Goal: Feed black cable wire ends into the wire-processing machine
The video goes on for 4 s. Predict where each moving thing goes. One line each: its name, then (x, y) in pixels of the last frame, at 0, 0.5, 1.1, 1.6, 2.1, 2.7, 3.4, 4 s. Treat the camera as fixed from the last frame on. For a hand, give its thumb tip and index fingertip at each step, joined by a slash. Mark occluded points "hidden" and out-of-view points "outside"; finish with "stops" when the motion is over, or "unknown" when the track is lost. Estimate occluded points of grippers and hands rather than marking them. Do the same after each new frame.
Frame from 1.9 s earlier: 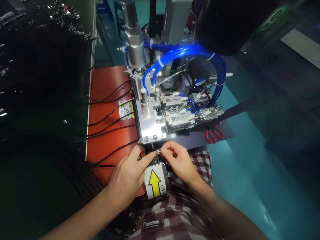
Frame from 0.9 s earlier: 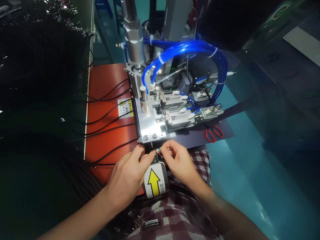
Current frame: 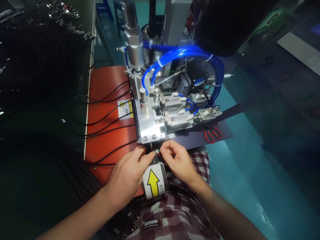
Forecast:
right hand: (162, 149)/(162, 153) (162, 149)/(161, 152) (162, 150)/(162, 153) (161, 149)/(161, 152) (161, 155)/(162, 159) (161, 148)/(162, 154) stops

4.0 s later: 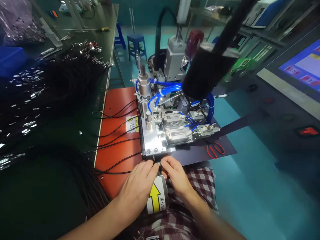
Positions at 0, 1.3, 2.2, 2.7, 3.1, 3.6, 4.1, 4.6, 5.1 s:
black cable with stripped wire ends: (114, 173) (119, 158) stops
black cable with stripped wire ends: hidden (128, 235) (162, 180) stops
left hand: (150, 175)/(159, 168) (124, 218)/(129, 232) (161, 185)/(162, 190) (161, 181)/(161, 188) (160, 181)/(163, 186) (160, 177)/(163, 187) (160, 177)/(161, 192) (161, 178)/(164, 176) (162, 175)/(159, 182)
right hand: (161, 159)/(162, 167) (179, 165)/(180, 174) (166, 176)/(168, 184) (164, 185)/(166, 185) (169, 177)/(173, 192) (167, 170)/(168, 173) (167, 171)/(166, 176) (162, 179)/(163, 182) (167, 173)/(167, 177)

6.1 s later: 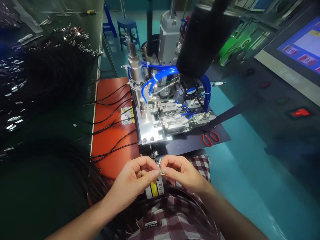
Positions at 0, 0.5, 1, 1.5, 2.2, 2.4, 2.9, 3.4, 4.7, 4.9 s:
black cable with stripped wire ends: (160, 173) (159, 168) (159, 170) (159, 172) (159, 172) (159, 172) (159, 172) (159, 172) (156, 164) (156, 165)
left hand: (161, 169)/(157, 174) (160, 167)/(155, 174) (160, 168)/(156, 174) (161, 168)/(156, 174) (160, 168)/(155, 173) (160, 169)/(155, 174) (161, 169)/(156, 174) (161, 169)/(155, 174) (156, 163)/(155, 169) (156, 164)/(156, 170)
right hand: (161, 169)/(164, 175) (165, 163)/(166, 169) (163, 169)/(163, 171) (164, 171)/(164, 175) (163, 171)/(162, 176) (161, 172)/(162, 176) (163, 174)/(162, 176) (163, 173)/(163, 176) (161, 162)/(161, 165) (158, 164)/(159, 166)

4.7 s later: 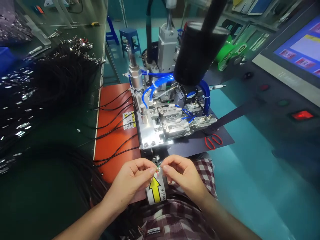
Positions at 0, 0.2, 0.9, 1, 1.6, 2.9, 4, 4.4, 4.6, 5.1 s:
right hand: (163, 167)/(163, 169) (160, 168)/(161, 171) (162, 168)/(162, 171) (162, 169)/(162, 171) (160, 171)/(163, 175) (159, 170)/(163, 176) (158, 171)/(160, 172) (159, 170)/(160, 174) (161, 171)/(161, 176) (160, 170)/(159, 171)

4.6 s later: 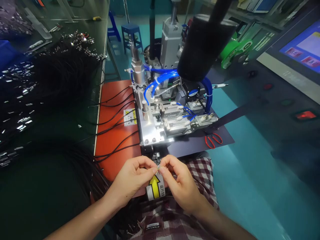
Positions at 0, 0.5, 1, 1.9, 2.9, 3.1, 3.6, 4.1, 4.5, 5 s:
black cable with stripped wire ends: (158, 169) (157, 168) (158, 168) (156, 168) (158, 155) stops
left hand: (161, 165)/(155, 172) (158, 165)/(155, 171) (161, 167)/(156, 172) (161, 167)/(155, 174) (148, 161)/(158, 156) stops
right hand: (161, 168)/(161, 172) (160, 167)/(159, 167) (160, 166)/(162, 172) (158, 166)/(159, 171) (161, 151)/(164, 157) stops

